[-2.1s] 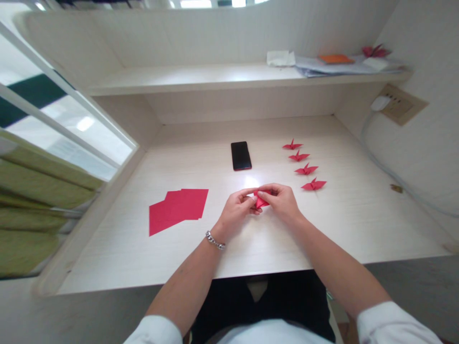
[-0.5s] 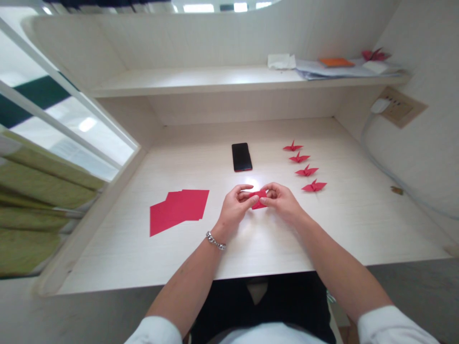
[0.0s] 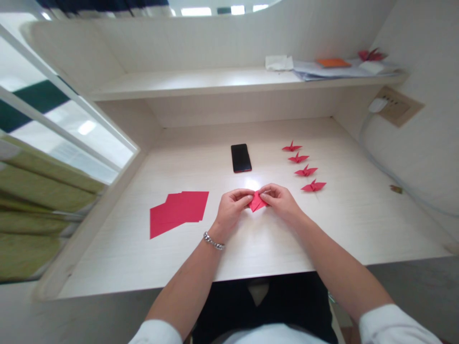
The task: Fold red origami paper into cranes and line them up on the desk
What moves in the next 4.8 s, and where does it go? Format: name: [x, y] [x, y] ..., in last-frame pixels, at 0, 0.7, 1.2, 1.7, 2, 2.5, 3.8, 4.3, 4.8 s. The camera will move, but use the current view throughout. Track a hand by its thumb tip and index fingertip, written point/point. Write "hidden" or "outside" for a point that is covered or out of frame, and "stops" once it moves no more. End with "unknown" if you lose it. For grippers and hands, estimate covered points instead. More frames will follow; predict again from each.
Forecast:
left hand: [255, 198]/[255, 193] [258, 201]/[254, 203] [256, 196]/[254, 196] [257, 197]/[255, 193] [257, 197]/[256, 193] [257, 197]/[256, 193] [255, 195]/[259, 198] [254, 195]/[257, 196] [256, 195]/[254, 191]

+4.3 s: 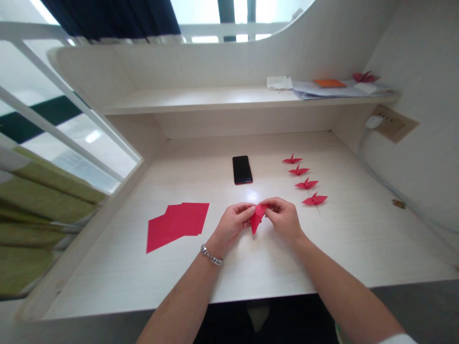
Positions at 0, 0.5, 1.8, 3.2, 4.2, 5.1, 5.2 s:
partly folded red origami paper: [257, 217] [261, 211] [250, 211] [254, 214] stops
left hand: [256, 209]/[259, 209] [258, 209]/[256, 204] [255, 206]/[256, 209] [260, 214]/[259, 203] [263, 220]/[258, 202] stops

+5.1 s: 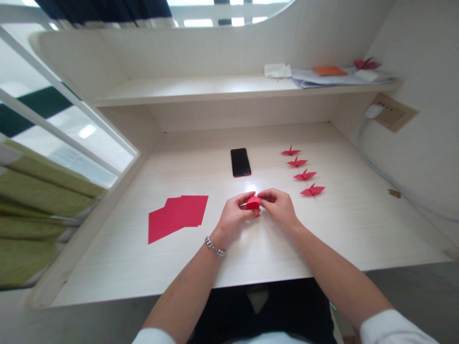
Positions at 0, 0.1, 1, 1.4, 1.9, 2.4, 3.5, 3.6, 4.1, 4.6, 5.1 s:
left hand: [262, 211]/[257, 194] [261, 212]/[257, 194] [257, 202]/[255, 199] [258, 205]/[256, 199] [253, 198]/[254, 196] [257, 204]/[256, 197] [256, 199]/[258, 198] stops

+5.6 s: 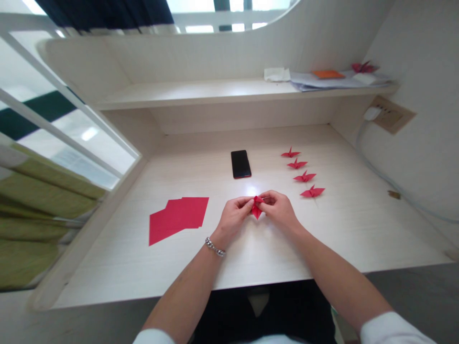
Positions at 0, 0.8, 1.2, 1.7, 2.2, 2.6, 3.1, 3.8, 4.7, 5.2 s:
partly folded red origami paper: [257, 206] [254, 206] [255, 205] [257, 206] [257, 208] [254, 208] [255, 209] [255, 217] [258, 223] [257, 224]
left hand: [256, 202]/[260, 199] [254, 200]/[256, 201] [254, 200]/[257, 199] [257, 203]/[259, 199] [258, 203]/[260, 200] [253, 201]/[255, 201] [254, 204]/[256, 205] [257, 205]/[257, 205] [259, 213]/[257, 211] [258, 208]/[257, 210]
right hand: [258, 204]/[258, 200] [259, 204]/[252, 202] [258, 204]/[254, 199] [257, 204]/[255, 200] [258, 206]/[254, 202] [257, 204]/[251, 202] [257, 204]/[253, 201] [257, 211]/[254, 216] [259, 218]/[258, 222] [257, 218]/[256, 222]

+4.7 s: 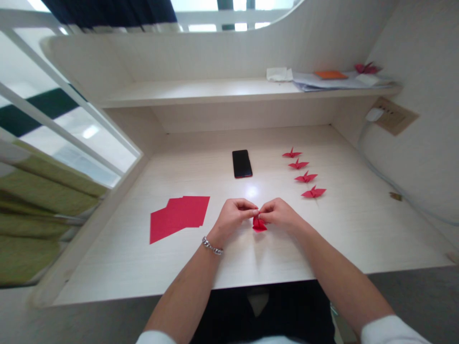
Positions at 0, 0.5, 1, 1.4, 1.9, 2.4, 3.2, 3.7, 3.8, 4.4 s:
partly folded red origami paper: [259, 223] [258, 224] [257, 209] [257, 209] [257, 204] [259, 202] [261, 201] [261, 200] [261, 200] [258, 206]
left hand: [260, 213]/[258, 211] [260, 208]/[258, 210] [260, 206]/[256, 202] [260, 206]/[255, 200] [261, 205]/[256, 197] [262, 205]/[258, 197] [265, 215]/[258, 198] [263, 209]/[260, 214] [263, 209]/[260, 214] [256, 204]/[254, 202]
right hand: [260, 218]/[259, 222] [258, 218]/[257, 222] [261, 203]/[256, 202] [258, 203]/[254, 199] [258, 202]/[254, 196] [259, 201]/[256, 197] [261, 198]/[259, 193] [261, 197]/[259, 193] [261, 197]/[259, 193] [257, 204]/[255, 200]

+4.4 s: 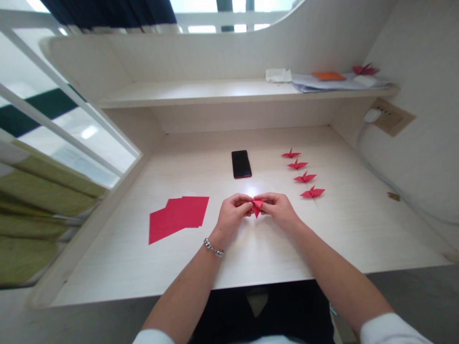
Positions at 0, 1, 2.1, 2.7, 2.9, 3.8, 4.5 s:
left hand: [255, 204]/[253, 202] [255, 201]/[252, 200] [260, 206]/[255, 200] [260, 207]/[255, 201] [261, 207]/[256, 201] [263, 208]/[260, 206] [264, 212]/[260, 218]
right hand: [256, 205]/[254, 200] [257, 203]/[256, 198] [257, 201]/[258, 195] [257, 201]/[259, 195] [257, 201]/[259, 195] [259, 198]/[264, 192] [257, 206]/[260, 208]

